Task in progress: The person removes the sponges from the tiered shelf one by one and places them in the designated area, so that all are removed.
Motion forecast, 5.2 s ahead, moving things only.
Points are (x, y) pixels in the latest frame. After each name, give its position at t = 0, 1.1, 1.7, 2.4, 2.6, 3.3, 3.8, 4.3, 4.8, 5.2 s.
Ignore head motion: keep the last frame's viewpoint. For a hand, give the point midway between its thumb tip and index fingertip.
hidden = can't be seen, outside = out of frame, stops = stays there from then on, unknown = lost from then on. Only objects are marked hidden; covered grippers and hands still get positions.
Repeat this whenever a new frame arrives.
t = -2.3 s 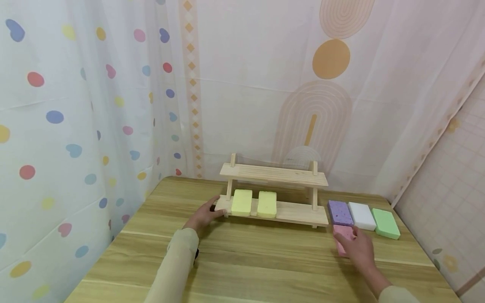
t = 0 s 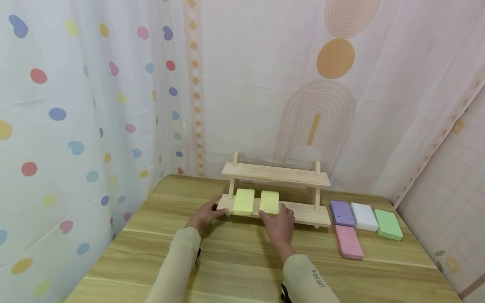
yellow sponge: (269, 203) (269, 202) (274, 204) (281, 206) (284, 206) (304, 212) (331, 217) (347, 221) (359, 226) (367, 231)
right hand: (259, 206) (257, 208) (262, 209) (271, 211) (274, 211) (295, 215) (322, 221) (338, 226) (348, 230) (357, 234)

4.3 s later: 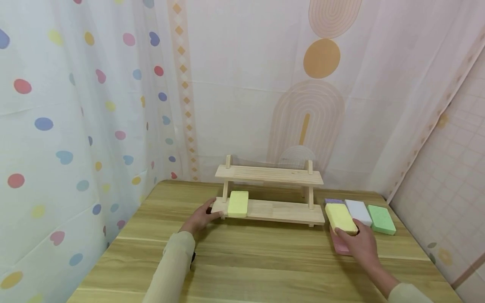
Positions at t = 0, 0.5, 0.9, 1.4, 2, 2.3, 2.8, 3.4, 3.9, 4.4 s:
yellow sponge: (341, 219) (352, 223) (361, 228) (368, 234) (368, 239) stops
right hand: (332, 224) (343, 228) (351, 231) (359, 235) (358, 240) (359, 240) (355, 236) (339, 222) (314, 213) (282, 209)

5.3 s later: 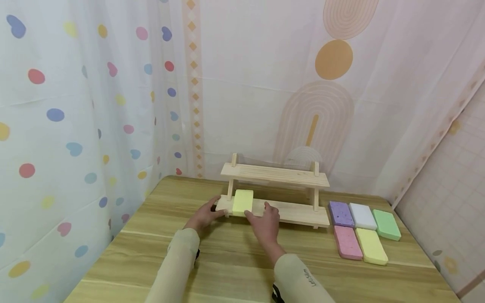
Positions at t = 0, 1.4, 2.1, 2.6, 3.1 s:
yellow sponge: (242, 202) (245, 201) (264, 207) (293, 214) (331, 219)
right hand: (244, 206) (234, 206) (255, 210) (286, 218) (322, 223)

